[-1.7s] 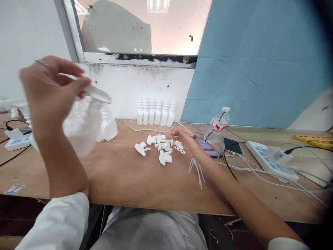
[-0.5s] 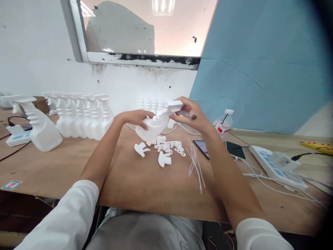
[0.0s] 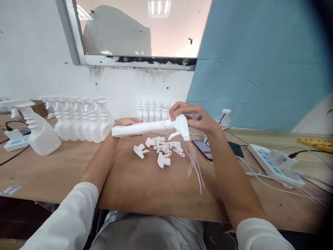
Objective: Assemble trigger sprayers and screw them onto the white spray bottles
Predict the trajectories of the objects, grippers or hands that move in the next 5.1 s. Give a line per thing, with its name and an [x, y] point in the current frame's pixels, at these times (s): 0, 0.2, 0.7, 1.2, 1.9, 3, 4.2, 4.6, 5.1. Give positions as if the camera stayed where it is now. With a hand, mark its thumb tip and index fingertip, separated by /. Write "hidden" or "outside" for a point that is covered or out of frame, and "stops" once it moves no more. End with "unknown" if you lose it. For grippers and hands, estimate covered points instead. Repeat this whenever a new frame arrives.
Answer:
white spray bottle: [138, 128] [141, 129] [135, 116] [134, 113] stops
white trigger sprayer head: [180, 126] [181, 127] [227, 100] [218, 100] [208, 90] [156, 151] [150, 159] [153, 159] [152, 162]
small clear-handled screwdriver: [191, 116] [192, 115] [251, 95] [240, 95] [227, 93] [170, 152] [179, 142] [179, 154] [177, 152]
thin translucent dip tube: hidden hidden [188, 96] [183, 100] [186, 103] [192, 158] hidden hidden hidden
left hand: [143, 124]/[144, 129] [143, 124]/[145, 132] [130, 119]/[129, 116] [133, 123]/[131, 121] [133, 125]/[132, 123] [158, 153]/[155, 147] [155, 147]/[153, 154] [156, 147]/[156, 153] [157, 150]/[155, 156]
right hand: [177, 124]/[175, 122] [180, 124]/[177, 123] [226, 96]/[224, 95] [216, 97]/[216, 95] [207, 101]/[207, 94] [159, 154]/[159, 149] [184, 131]/[177, 138] [167, 148]/[170, 158] [168, 143]/[168, 155]

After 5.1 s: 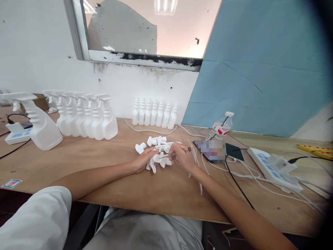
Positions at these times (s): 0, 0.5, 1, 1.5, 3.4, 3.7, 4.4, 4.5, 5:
white spray bottle: [44, 130] [44, 130] [44, 130] [44, 130] hidden [30, 98] [158, 119] [157, 126] [142, 109]
white trigger sprayer head: [22, 99] [22, 99] [22, 99] [22, 99] hidden [14, 56] [186, 147] [187, 140] [211, 128]
small clear-handled screwdriver: [180, 152] [178, 155] [172, 171] [189, 154] [198, 137] [207, 136] [199, 139] [192, 143] [212, 137]
right hand: [172, 143]/[171, 155] [167, 150]/[164, 158] [159, 163]/[155, 162] [174, 146]/[168, 149] [189, 133]/[187, 141] [193, 128]/[187, 136] [182, 136]/[181, 138] [179, 139]/[181, 137] [204, 129]/[209, 127]

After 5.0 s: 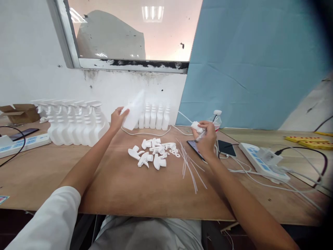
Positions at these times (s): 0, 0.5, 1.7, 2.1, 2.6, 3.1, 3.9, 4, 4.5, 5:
white spray bottle: [133, 112] [120, 112] [123, 115] stops
white trigger sprayer head: [197, 127] [188, 131] [167, 142] [153, 159] [155, 162] [152, 168] [153, 163] stops
small clear-handled screwdriver: [201, 135] [193, 139] [181, 141] [170, 154] [167, 162] [181, 152] [202, 137] [197, 135] [182, 154] [181, 155]
thin translucent dip tube: [185, 117] [178, 125] [199, 123] [178, 126] [181, 148] [177, 129] hidden hidden hidden hidden
left hand: [127, 110]/[126, 109] [122, 118]/[117, 114] [155, 145]/[155, 146] [160, 158]/[160, 165] [159, 158]/[159, 171] [157, 165]/[158, 176] [161, 171]/[166, 164] [159, 167]/[164, 162] [159, 169]/[164, 160] [158, 166]/[161, 159]
right hand: [193, 128]/[198, 126] [186, 132]/[188, 130] [172, 141]/[173, 137] [160, 155]/[159, 152] [160, 152]/[160, 156] [177, 139]/[174, 140] [191, 134]/[184, 134] [186, 135]/[179, 139] [169, 153]/[170, 162] [166, 152]/[169, 162]

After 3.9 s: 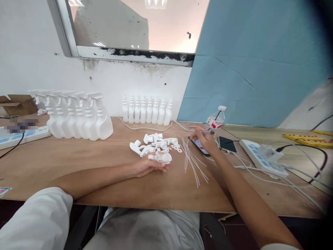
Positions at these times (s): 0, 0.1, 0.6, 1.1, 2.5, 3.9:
white trigger sprayer head: [161, 158] [161, 157] [161, 157] [159, 156] [159, 157] [167, 175]
small clear-handled screwdriver: [206, 133] [202, 131] [187, 150] [185, 150] [189, 142] [192, 142]
left hand: [166, 165]/[169, 159] [163, 162]/[168, 157] [163, 163]/[167, 155] [162, 161]/[164, 154] [158, 151]/[165, 155] [166, 176]/[173, 169]
right hand: [195, 129]/[187, 129] [191, 130]/[182, 135] [174, 148]/[175, 157] [171, 147]/[173, 157] [174, 138]/[170, 139] [181, 136]/[178, 141]

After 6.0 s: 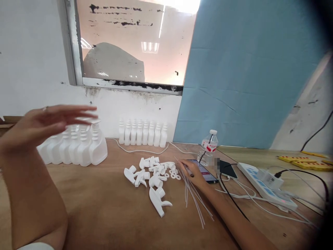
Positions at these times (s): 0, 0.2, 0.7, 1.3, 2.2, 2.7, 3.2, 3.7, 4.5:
white spray bottle: [98, 148] [98, 148] [98, 147] [114, 145] [137, 160] [141, 159] [136, 157] [146, 137] [161, 139]
white trigger sprayer head: [94, 124] [94, 124] [95, 121] [121, 114] [157, 128] [154, 130] [176, 129] [213, 120] [211, 134]
small clear-handled screwdriver: [188, 170] [187, 170] [187, 171] [174, 154] [176, 140] [173, 137] [191, 137] [230, 131] hidden
thin translucent dip tube: hidden hidden hidden hidden hidden hidden hidden [178, 122] [205, 158]
left hand: [82, 117]/[89, 108] [93, 108]/[86, 100] [98, 119]/[95, 115] [125, 116]/[124, 106] [147, 161]/[143, 152] [146, 161]/[145, 149] [142, 146]/[149, 141] [149, 132]/[148, 127] [157, 146]/[155, 136]
right hand: [180, 164]/[178, 167] [180, 164]/[177, 166] [179, 165]/[176, 168] [159, 147]/[158, 149] [152, 138]/[158, 136] [152, 141]/[157, 126] [167, 140]/[167, 123] [205, 126]/[217, 113] [214, 139]/[213, 140]

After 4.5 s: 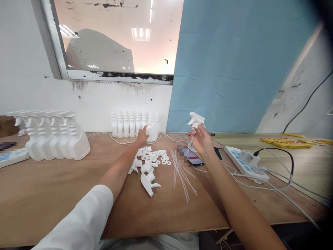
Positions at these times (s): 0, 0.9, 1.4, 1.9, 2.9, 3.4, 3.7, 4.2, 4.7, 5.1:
white trigger sprayer head: [196, 120] [170, 135] [153, 148] [146, 161] [141, 169] [141, 168] [140, 169] [137, 166] [140, 165] [142, 171]
small clear-handled screwdriver: hidden hidden [174, 146] [169, 151] [167, 167] [167, 165] [165, 162] [156, 179] [171, 161] [179, 147]
thin translucent dip tube: [191, 143] [189, 165] [176, 148] hidden hidden hidden hidden hidden hidden hidden
left hand: [149, 136]/[147, 127] [171, 208]/[175, 197] [146, 159]/[150, 154] [148, 161]/[145, 159] [140, 158]/[141, 170] [141, 159]/[143, 168] [141, 160]/[142, 167] [139, 157]/[139, 164] [139, 156]/[140, 164] [145, 166]/[149, 169]
right hand: [198, 124]/[198, 126] [174, 138]/[180, 142] [160, 146]/[165, 150] [154, 152]/[153, 153] [151, 166]/[152, 170] [154, 164]/[152, 169] [153, 163]/[152, 166] [146, 169]/[138, 169] [159, 152]/[153, 152] [168, 143]/[165, 145]

